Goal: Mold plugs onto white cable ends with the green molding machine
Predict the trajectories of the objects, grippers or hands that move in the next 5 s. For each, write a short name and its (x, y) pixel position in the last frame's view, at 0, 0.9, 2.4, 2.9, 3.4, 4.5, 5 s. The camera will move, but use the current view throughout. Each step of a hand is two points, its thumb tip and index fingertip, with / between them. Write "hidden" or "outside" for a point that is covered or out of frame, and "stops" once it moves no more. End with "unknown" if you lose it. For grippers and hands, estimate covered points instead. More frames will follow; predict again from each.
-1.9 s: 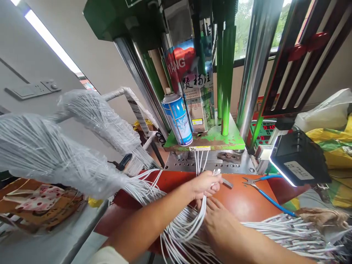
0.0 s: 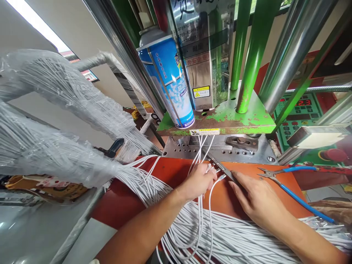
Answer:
metal jig bar: (222, 168) (222, 170) (218, 176) (216, 187) stops
bunch of four white cables: (203, 148) (203, 148) (203, 148) (206, 142) (204, 138) (220, 211) hidden
bunch of four white cables: (208, 182) (209, 183) (211, 186) (214, 195) stops
left hand: (215, 170)/(215, 181) (218, 165)/(212, 176) (210, 164)/(207, 176) (209, 134)/(211, 139) (209, 128)/(213, 136) (210, 250)/(206, 254) (149, 174)/(165, 179)
right hand: (232, 183)/(229, 182) (234, 186)/(231, 182) (237, 193)/(234, 184) unknown

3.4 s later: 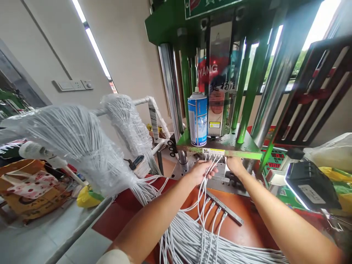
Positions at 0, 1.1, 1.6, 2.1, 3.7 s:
bunch of four white cables: (210, 167) (225, 215) hidden hidden hidden
bunch of four white cables: (212, 216) (212, 216) (212, 216) (215, 221) (211, 184)
left hand: (215, 161)/(217, 167) (222, 217)/(216, 236) (192, 177)/(195, 183) (225, 256)/(224, 231) (210, 170)/(213, 161)

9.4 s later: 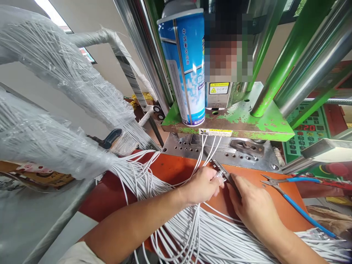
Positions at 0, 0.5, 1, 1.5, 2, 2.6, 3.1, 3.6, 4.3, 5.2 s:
left hand: (224, 181)/(222, 187) (220, 174)/(216, 182) (220, 172)/(218, 182) (210, 166)/(210, 175) (209, 161)/(208, 172) (210, 161)/(207, 171) (206, 165)/(204, 174) (208, 167)/(205, 172) (222, 191)/(220, 194) (209, 150)/(204, 146)
right hand: (232, 185)/(230, 185) (235, 182)/(233, 181) (231, 186)/(228, 181) (233, 184)/(230, 181) (235, 184)/(233, 182) (229, 191)/(227, 187) (233, 189)/(227, 180) (234, 186)/(230, 179) (234, 184)/(228, 179) (235, 178)/(230, 169)

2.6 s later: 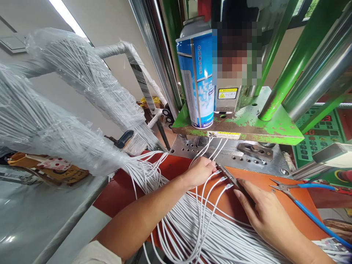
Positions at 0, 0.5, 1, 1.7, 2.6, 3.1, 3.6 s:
metal jig bar: (231, 178) (231, 176) (232, 175) (229, 177) (230, 179) (235, 184) (235, 184)
bunch of four white cables: (213, 148) (213, 148) (213, 148) (213, 148) (213, 148) (221, 145) (220, 141)
bunch of four white cables: (214, 188) (216, 185) (218, 190) (221, 191) (218, 193) stops
left hand: (218, 163)/(214, 173) (213, 167)/(211, 176) (216, 169)/(212, 174) (229, 193)/(227, 196) (216, 151)/(211, 147) (225, 138)/(226, 143) (220, 131)/(226, 138)
right hand: (237, 193)/(235, 189) (240, 191)/(235, 182) (242, 188)/(238, 182) (242, 187)/(235, 181) (243, 180)/(237, 171) (236, 120)/(236, 126) (233, 116)/(236, 114)

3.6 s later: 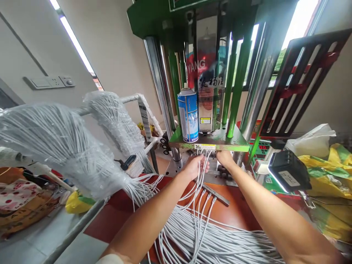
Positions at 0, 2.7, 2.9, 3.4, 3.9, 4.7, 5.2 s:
metal jig bar: (216, 195) (207, 188) (207, 185) hidden hidden hidden hidden
bunch of four white cables: (206, 205) (206, 205) (204, 200) (206, 163) (206, 166) (204, 170) (206, 178)
left hand: (204, 155)/(207, 160) (182, 182)/(181, 169) (219, 243)/(212, 221) (212, 167)/(207, 175) (201, 160)/(204, 154) (198, 161)/(198, 155) (204, 165)/(206, 156)
right hand: (212, 145)/(213, 144) (224, 202)/(219, 195) (222, 194)/(218, 194) (211, 143)/(212, 145) (211, 154)/(208, 152) (208, 161)/(204, 155) (207, 163)/(205, 158)

